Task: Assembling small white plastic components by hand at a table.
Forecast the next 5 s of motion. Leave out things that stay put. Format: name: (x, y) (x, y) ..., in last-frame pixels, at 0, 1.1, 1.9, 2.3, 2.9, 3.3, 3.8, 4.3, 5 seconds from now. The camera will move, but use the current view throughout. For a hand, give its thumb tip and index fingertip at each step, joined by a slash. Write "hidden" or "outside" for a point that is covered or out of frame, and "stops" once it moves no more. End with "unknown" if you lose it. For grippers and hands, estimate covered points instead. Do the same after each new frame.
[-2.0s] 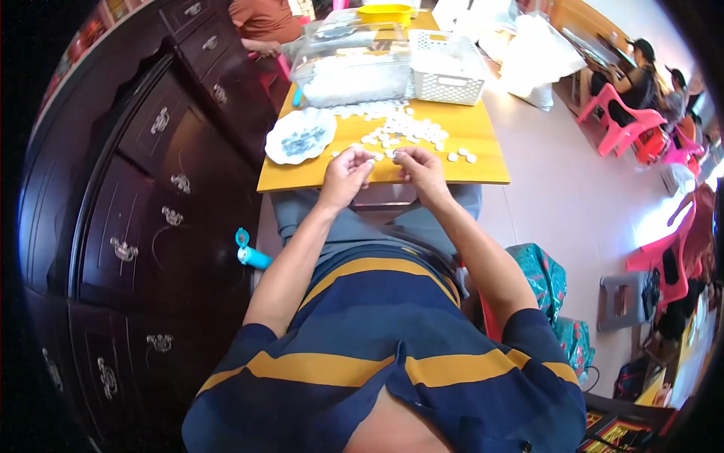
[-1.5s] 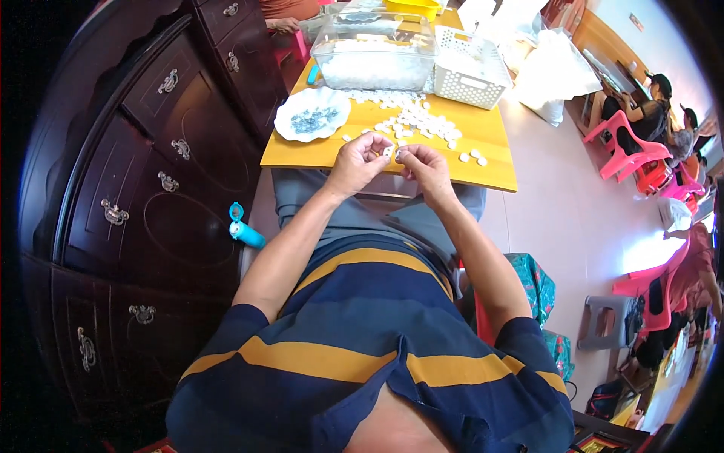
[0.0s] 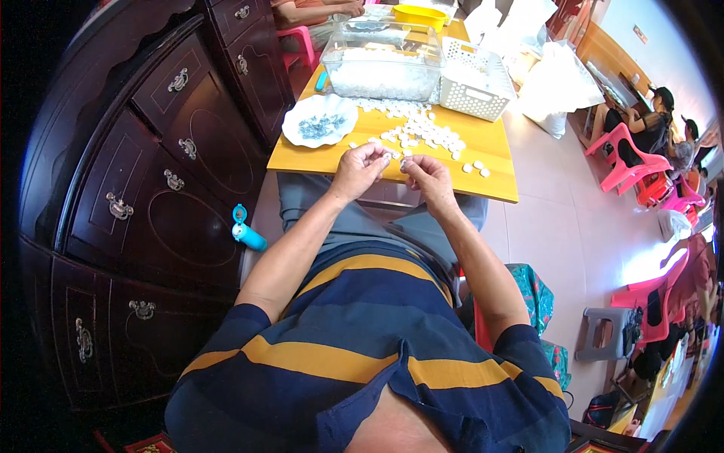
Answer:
small white plastic piece with holes: (388, 155) (387, 160) (390, 164) (393, 168) stops

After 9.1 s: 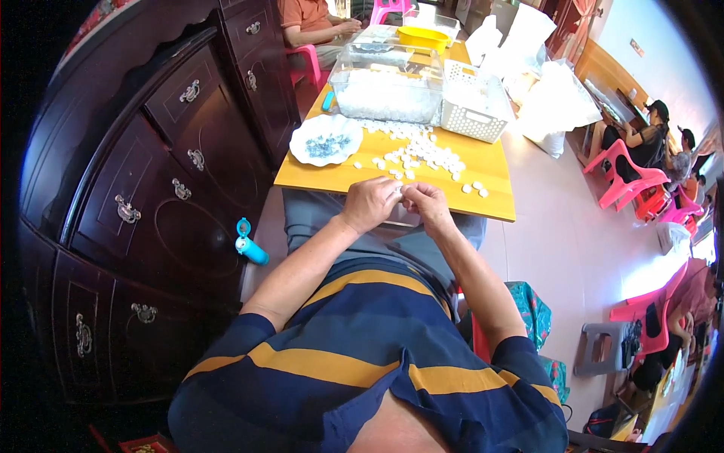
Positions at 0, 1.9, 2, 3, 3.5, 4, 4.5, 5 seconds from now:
left hand: (400, 194)/(398, 189) (424, 175)/(419, 175) (424, 175)/(419, 175) (420, 205)/(418, 202) (409, 192)/(407, 191) stops
right hand: (404, 188)/(402, 195) (622, 432)/outside (627, 427)/(623, 449) (434, 167)/(436, 164) (436, 170)/(438, 171) (426, 188)/(424, 186) (417, 199)/(413, 194) (417, 200)/(415, 196)

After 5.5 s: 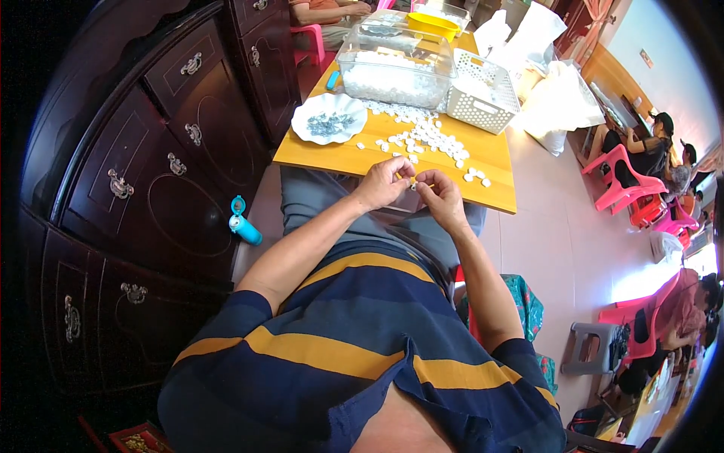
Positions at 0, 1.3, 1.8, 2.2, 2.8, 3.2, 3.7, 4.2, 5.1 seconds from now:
small white plastic cap: (414, 185) (412, 188) (412, 186) (424, 180) (433, 173) (430, 172) (432, 173) (431, 172) (411, 184)
left hand: (407, 181)/(410, 175) (410, 182)/(411, 175) (409, 181)/(411, 174) (400, 170)/(404, 165) (417, 150)/(417, 146) (416, 150)/(413, 147) (413, 151)/(411, 151) (414, 141)/(408, 139) (399, 182)/(406, 173)
right hand: (418, 185)/(417, 183) (416, 187)/(421, 183) (415, 185)/(423, 182) (426, 178)/(432, 175) (436, 172)/(439, 167) (434, 173)/(437, 168) (435, 173)/(438, 169) (435, 172)/(437, 168) (415, 183)/(416, 178)

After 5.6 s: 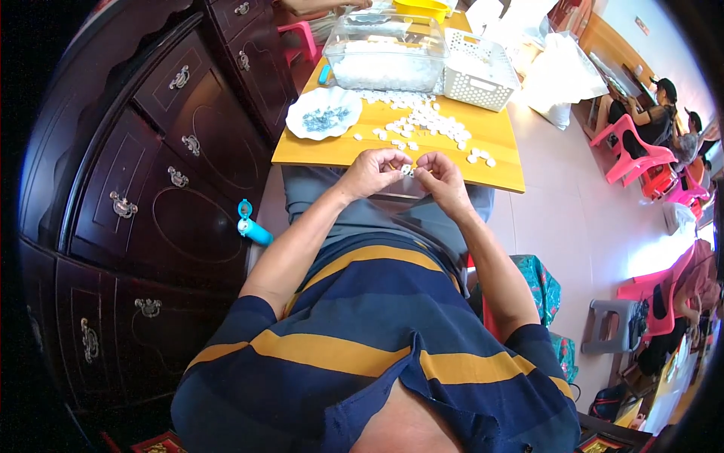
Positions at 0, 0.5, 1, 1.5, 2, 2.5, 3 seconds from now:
small white plastic piece with holes: (406, 169) (408, 174) (404, 168) (406, 171) (406, 172) (422, 168) hidden
left hand: (403, 174)/(409, 164) (407, 177)/(414, 168) (409, 179)/(405, 163) (409, 177)/(406, 168) (411, 177)/(408, 168) (423, 172)/(424, 161) (438, 173)/(442, 157)
right hand: (416, 172)/(418, 168) (414, 173)/(416, 167) (412, 168)/(419, 165) (414, 166)/(418, 165) (415, 167)/(419, 166) (429, 166)/(432, 165) (447, 166)/(452, 164)

